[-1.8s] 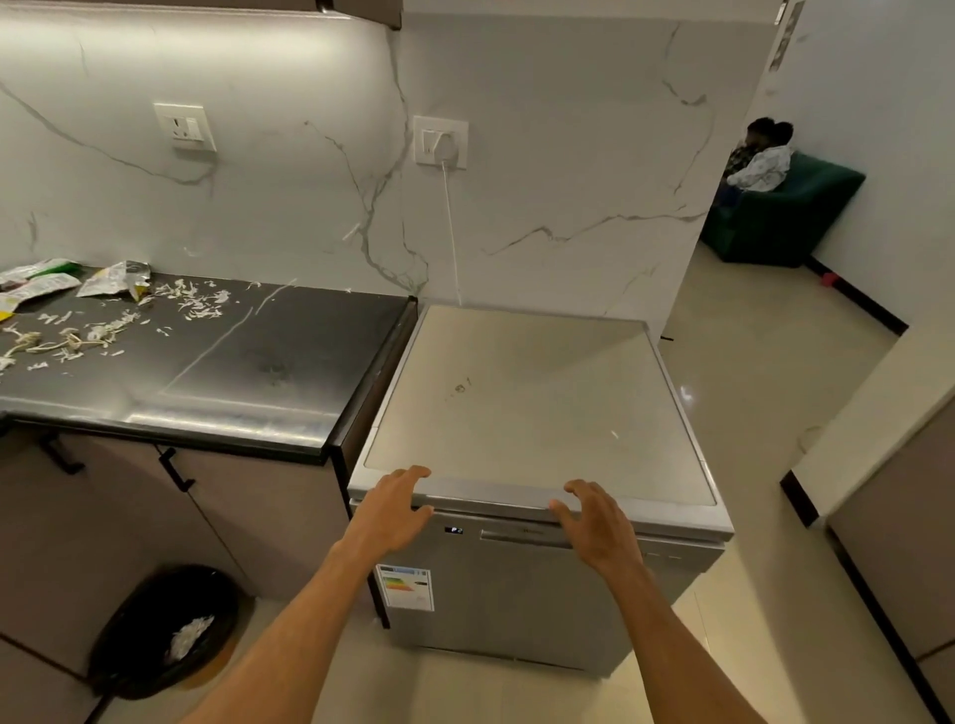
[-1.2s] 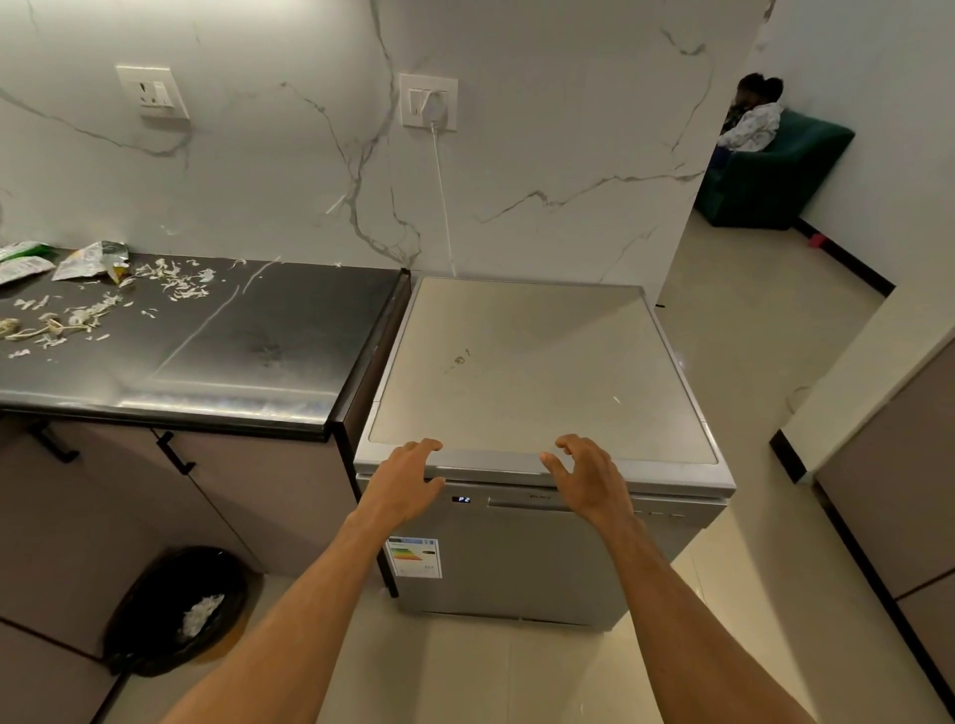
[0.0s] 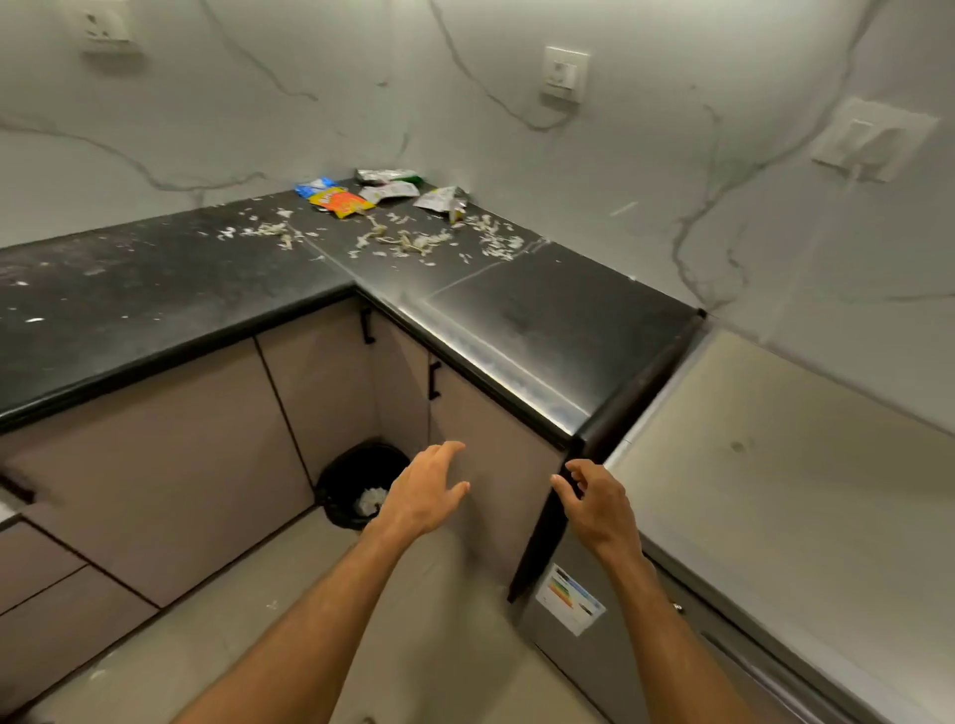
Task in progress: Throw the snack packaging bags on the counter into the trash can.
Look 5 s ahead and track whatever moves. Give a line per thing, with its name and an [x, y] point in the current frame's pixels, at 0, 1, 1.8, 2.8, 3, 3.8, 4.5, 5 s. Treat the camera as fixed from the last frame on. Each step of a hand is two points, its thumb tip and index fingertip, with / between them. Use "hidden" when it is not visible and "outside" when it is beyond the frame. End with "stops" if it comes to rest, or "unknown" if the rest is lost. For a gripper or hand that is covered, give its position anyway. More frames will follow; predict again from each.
silver snack bag with yellow patch: [442, 200] [442, 200] [442, 200] [442, 200] [442, 200] [437, 195] [367, 213] [333, 219]
left hand: [469, 479]/[462, 439] [319, 314]/[310, 291] [322, 238]/[317, 221] [356, 223]/[350, 211] [356, 225]/[351, 213] [358, 221]/[353, 211] [360, 195]/[353, 206] [327, 208]/[323, 207]
right hand: [553, 478]/[565, 465] [385, 307]/[392, 302] [370, 236]/[376, 235] [421, 209]/[429, 204] [432, 208]/[441, 198] [449, 203]/[444, 208] [394, 219]/[387, 215] [374, 202]/[368, 200]

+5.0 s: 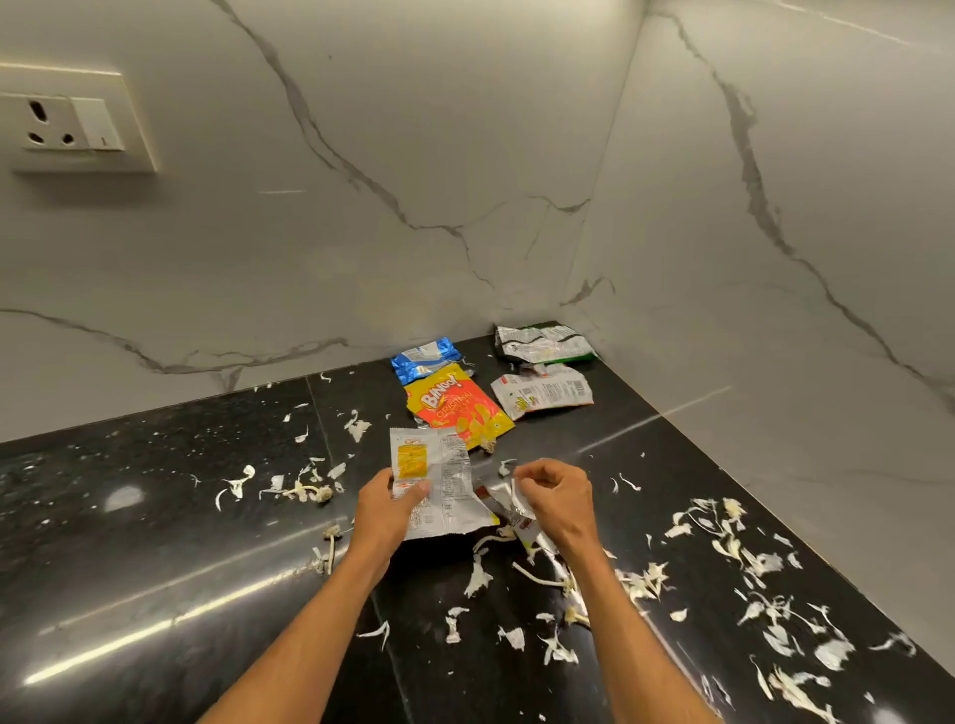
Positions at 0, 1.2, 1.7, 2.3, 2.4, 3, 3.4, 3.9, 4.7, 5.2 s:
silver snack bag with yellow patch: [436, 482] [392, 476] [388, 503] hidden hidden hidden outside hidden hidden hidden
yellow and orange Bingo chips bag: hidden [455, 414] [439, 457] [423, 538] [421, 554] outside outside outside outside outside
left hand: [427, 484]/[421, 474] [374, 482]/[375, 464] [391, 464]/[414, 478] [388, 567]/[384, 541] [386, 588]/[384, 559] outside outside outside outside outside
right hand: [523, 483]/[512, 475] [461, 439]/[447, 440] [413, 517]/[406, 489] [431, 569]/[456, 550] [427, 589]/[441, 580] outside outside outside outside outside

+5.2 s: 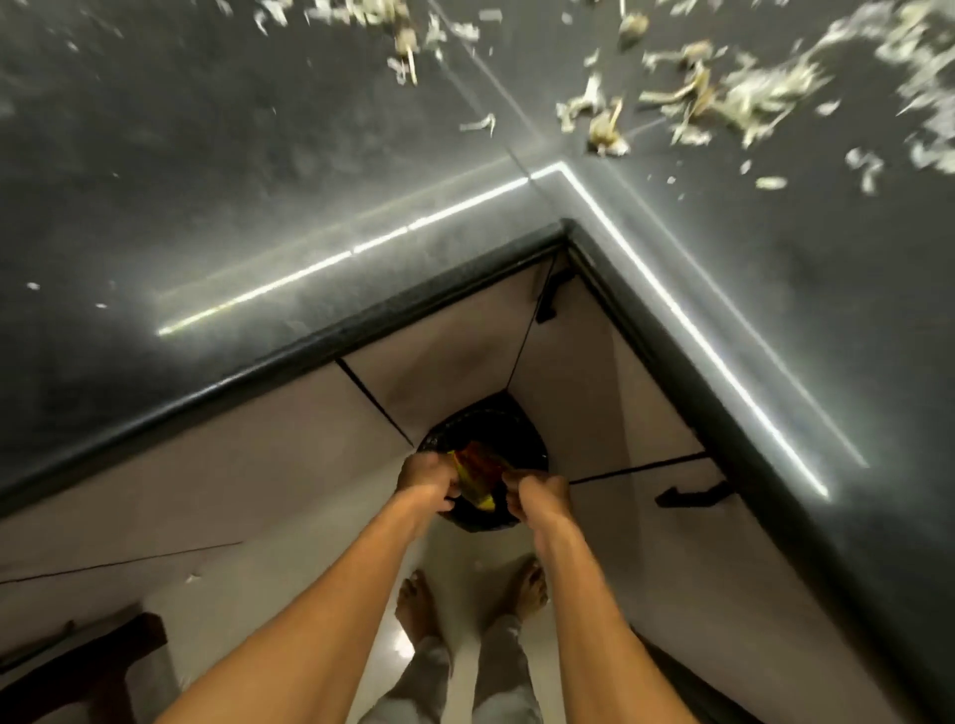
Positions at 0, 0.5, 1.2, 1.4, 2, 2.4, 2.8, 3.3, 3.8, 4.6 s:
left hand: [448, 466]/[459, 468] [520, 271]/[525, 263] [580, 22]/[583, 3] outside outside outside outside outside outside outside
right hand: [507, 487]/[512, 482] [532, 283]/[529, 276] [708, 8]/outside outside outside outside outside outside outside outside

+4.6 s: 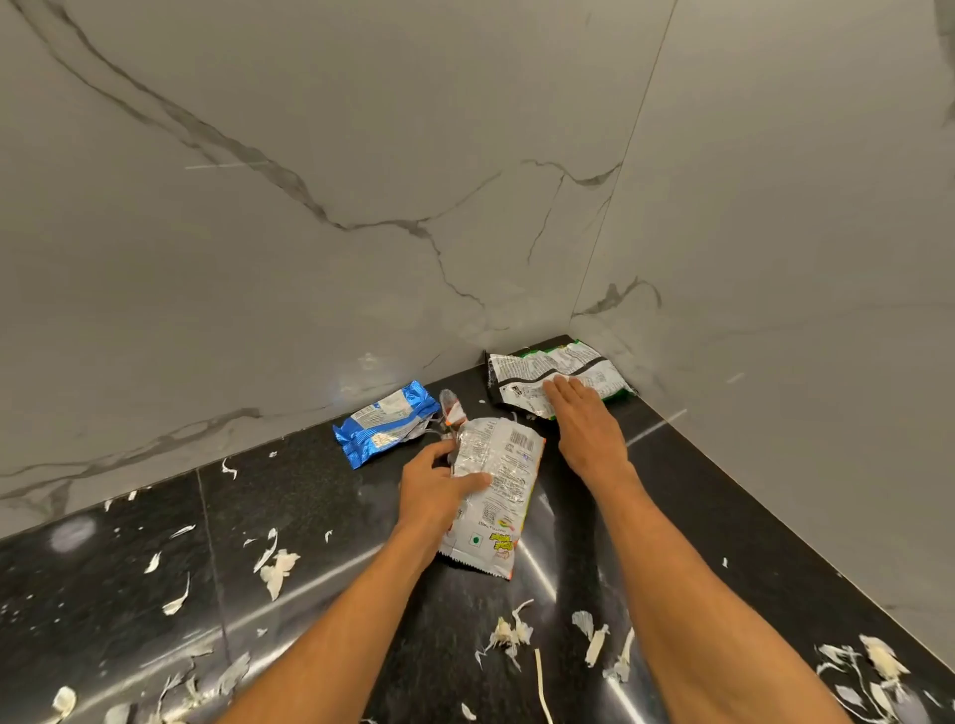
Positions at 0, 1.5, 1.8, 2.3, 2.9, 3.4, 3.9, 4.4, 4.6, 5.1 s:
white printed snack bag with red mark: [491, 493] [499, 581] [512, 569] [493, 561] [495, 555] [498, 557] [495, 617] outside outside outside
green and silver snack bag with black stripe: [555, 376] [536, 477] [538, 458] [544, 453] [527, 463] [525, 463] [524, 509] [552, 533] [566, 547] [548, 627]
small blue snack wrapper: [386, 422] [386, 422] [386, 422] [386, 422] [387, 420] [398, 421] [498, 472] [544, 619] [545, 628] [518, 719]
left hand: [494, 481]/[462, 443] [503, 544]/[481, 487] [504, 532]/[462, 469] [508, 514]/[474, 454] [392, 464]/[376, 429] [386, 447]/[360, 422] [471, 511]/[460, 470] [485, 608]/[476, 621] [499, 671]/[410, 570] outside/[422, 719]
right hand: [568, 422]/[552, 369] [538, 553]/[515, 537] [527, 495]/[586, 500] [508, 510]/[519, 500] [510, 510]/[524, 504] [512, 509]/[526, 500] [502, 565]/[514, 541] [517, 691]/[524, 633] outside/[535, 678] outside

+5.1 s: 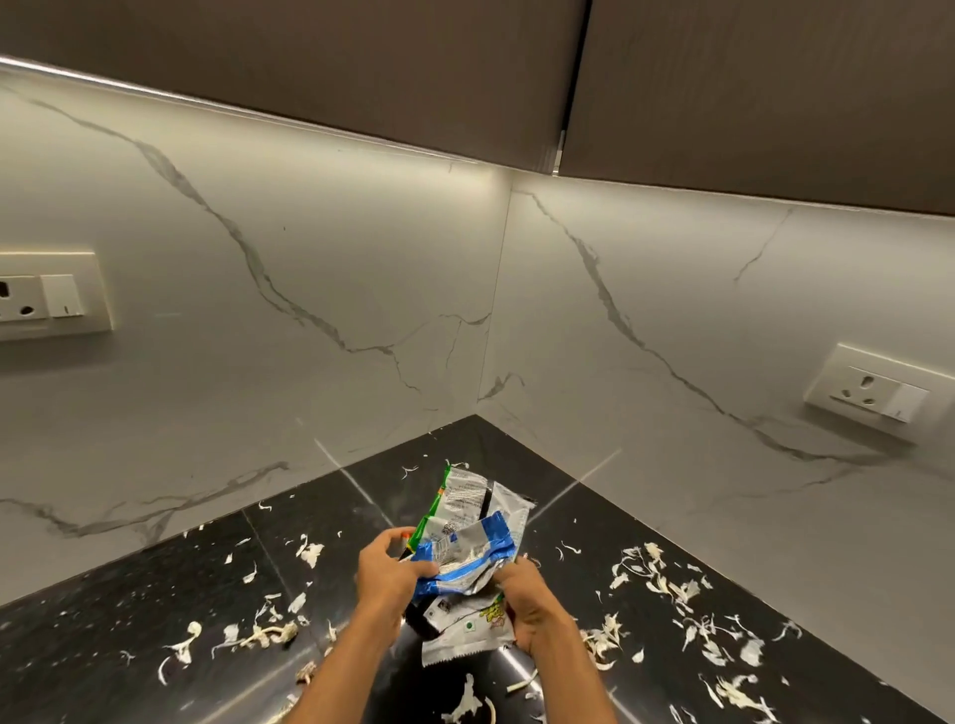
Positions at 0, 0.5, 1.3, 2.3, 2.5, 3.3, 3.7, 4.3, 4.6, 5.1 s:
white printed snack bag with red mark: [467, 630] [487, 696] outside outside outside outside outside outside outside outside
green and silver snack bag with black stripe: [473, 512] [490, 554] outside outside outside outside outside outside hidden hidden
small blue snack wrapper: [464, 555] [487, 614] outside outside outside outside outside hidden hidden hidden
left hand: [441, 572]/[423, 538] [460, 615]/[441, 575] outside outside outside outside outside outside outside outside
right hand: [486, 588]/[470, 576] [487, 622]/[488, 612] outside outside outside outside outside outside outside outside

